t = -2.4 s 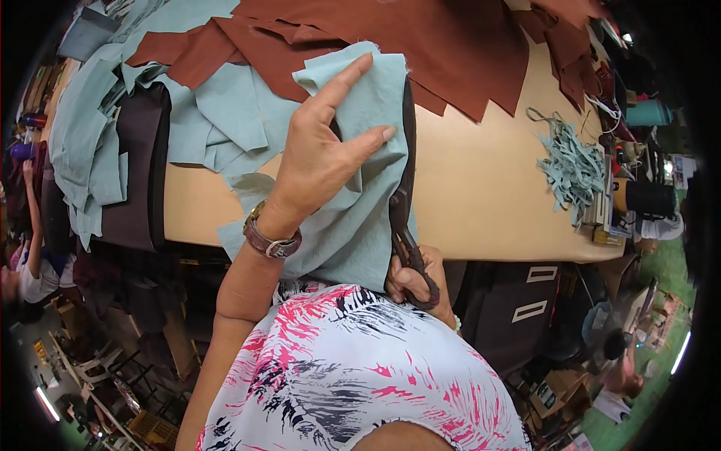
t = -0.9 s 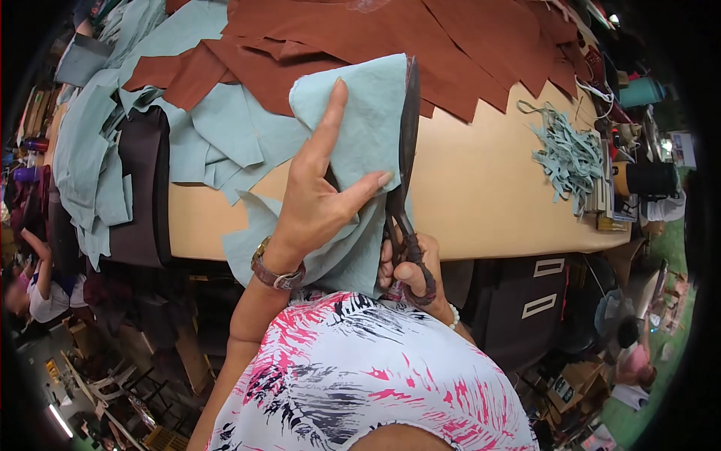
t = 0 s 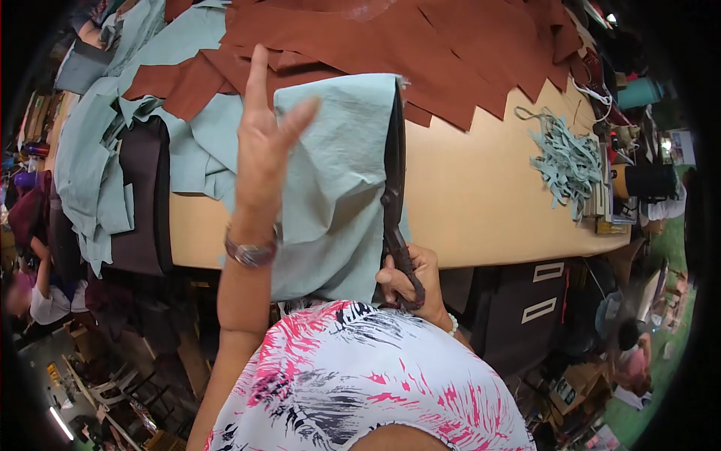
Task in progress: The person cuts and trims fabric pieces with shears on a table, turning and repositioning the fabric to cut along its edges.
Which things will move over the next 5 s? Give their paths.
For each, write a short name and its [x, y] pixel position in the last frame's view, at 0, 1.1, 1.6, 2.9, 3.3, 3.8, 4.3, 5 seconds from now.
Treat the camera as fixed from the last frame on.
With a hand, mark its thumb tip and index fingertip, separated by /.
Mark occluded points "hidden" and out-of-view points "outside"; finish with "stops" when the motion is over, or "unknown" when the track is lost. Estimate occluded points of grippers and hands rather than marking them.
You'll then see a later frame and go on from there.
large metal shears: [392, 201] [393, 207] [397, 206] [395, 265] [396, 192] [395, 216] stops
light blue fabric panel: [332, 203] [327, 205] [334, 214] [327, 209] [330, 211] [332, 217] [336, 220] [336, 223]
left hand: [331, 119]/[268, 53] [333, 143]/[293, 64] [340, 154]/[295, 72] [297, 123]/[290, 66] [320, 129]/[298, 63] [329, 155]/[313, 76] stops
right hand: [372, 273]/[386, 272] [383, 292]/[385, 278] [381, 288]/[385, 278] [367, 290]/[387, 291] [387, 310]/[385, 292] [384, 298]/[377, 270] [384, 294]/[379, 270] [369, 290]/[379, 277]

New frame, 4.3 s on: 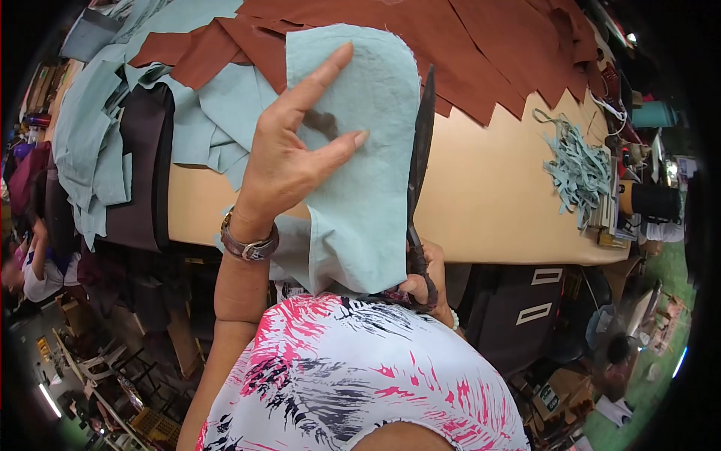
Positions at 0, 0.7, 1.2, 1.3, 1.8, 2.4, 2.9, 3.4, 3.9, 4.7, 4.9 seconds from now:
large metal shears: [412, 203] [411, 206] [415, 203] [418, 196] [421, 190] [443, 181] [481, 150] [482, 157] stops
light blue fabric panel: [355, 203] [355, 206] [356, 207] [354, 212] [362, 222] [317, 182] [278, 179] [273, 186] [284, 194] [369, 170] [351, 155]
thin light blue fabric strip: hidden hidden hidden hidden hidden [388, 165] [388, 165] [432, 212] [615, 149] hidden hidden
left hand: [360, 136]/[349, 50] [356, 137]/[345, 50] [358, 147]/[352, 63] [361, 156]/[358, 72] [368, 166]/[366, 83] [306, 129]/[287, 35] [254, 87]/[266, 23] [241, 89]/[248, 33] [270, 96]/[276, 39] [435, 96]/[447, 12] [420, 133]/[443, 59]
right hand: [396, 285]/[389, 259] [379, 279]/[388, 266] [397, 286]/[394, 261] [402, 282]/[397, 256] [396, 268]/[401, 256] [421, 252]/[441, 253] [456, 200]/[476, 176] [431, 189]/[428, 168] [655, 134]/[656, 129] [486, 22]/[464, 23] [614, 16]/outside

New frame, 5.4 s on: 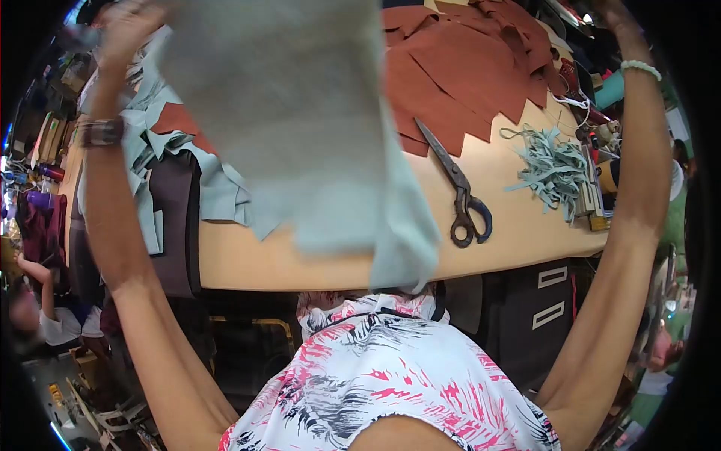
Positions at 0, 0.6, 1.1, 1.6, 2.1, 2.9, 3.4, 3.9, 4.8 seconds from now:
large metal shears: [458, 180] [458, 180] [456, 175] [473, 227] [467, 269] [453, 256] [453, 257] [454, 261] [452, 251]
light blue fabric panel: [299, 124] [239, 191] [275, 186] stops
left hand: [157, 39]/[166, 27] [121, 240]/[120, 228] [274, 180]/[268, 147] [411, 203]/[420, 188] [409, 204]/[416, 192] [421, 209]/[431, 194] [421, 210]/[431, 196] unknown

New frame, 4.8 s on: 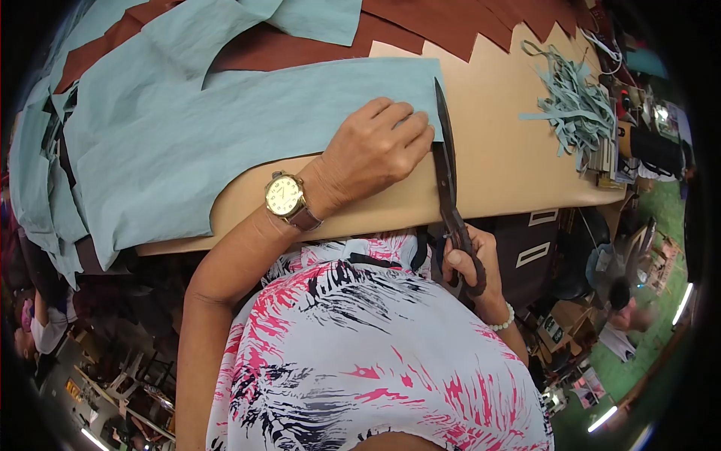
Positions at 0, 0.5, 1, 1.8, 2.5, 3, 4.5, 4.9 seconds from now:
large metal shears: [447, 189] [446, 191] [445, 193] [444, 174] [462, 172] [507, 78] stops
light blue fabric panel: [189, 115] [189, 115] [189, 115] [189, 115] [189, 115] [189, 115] [61, 321] hidden
left hand: [412, 145]/[430, 129] [414, 149]/[433, 132] [414, 146]/[431, 130] [420, 149]/[438, 138] [417, 145]/[437, 136] [385, 159]/[406, 123] unknown
right hand: [441, 254]/[450, 252] [437, 253]/[449, 259] [434, 253]/[450, 261] [432, 236]/[443, 244] [445, 239]/[459, 247] [490, 127]/[508, 121] [175, 340]/[126, 321] [284, 122]/[288, 82]

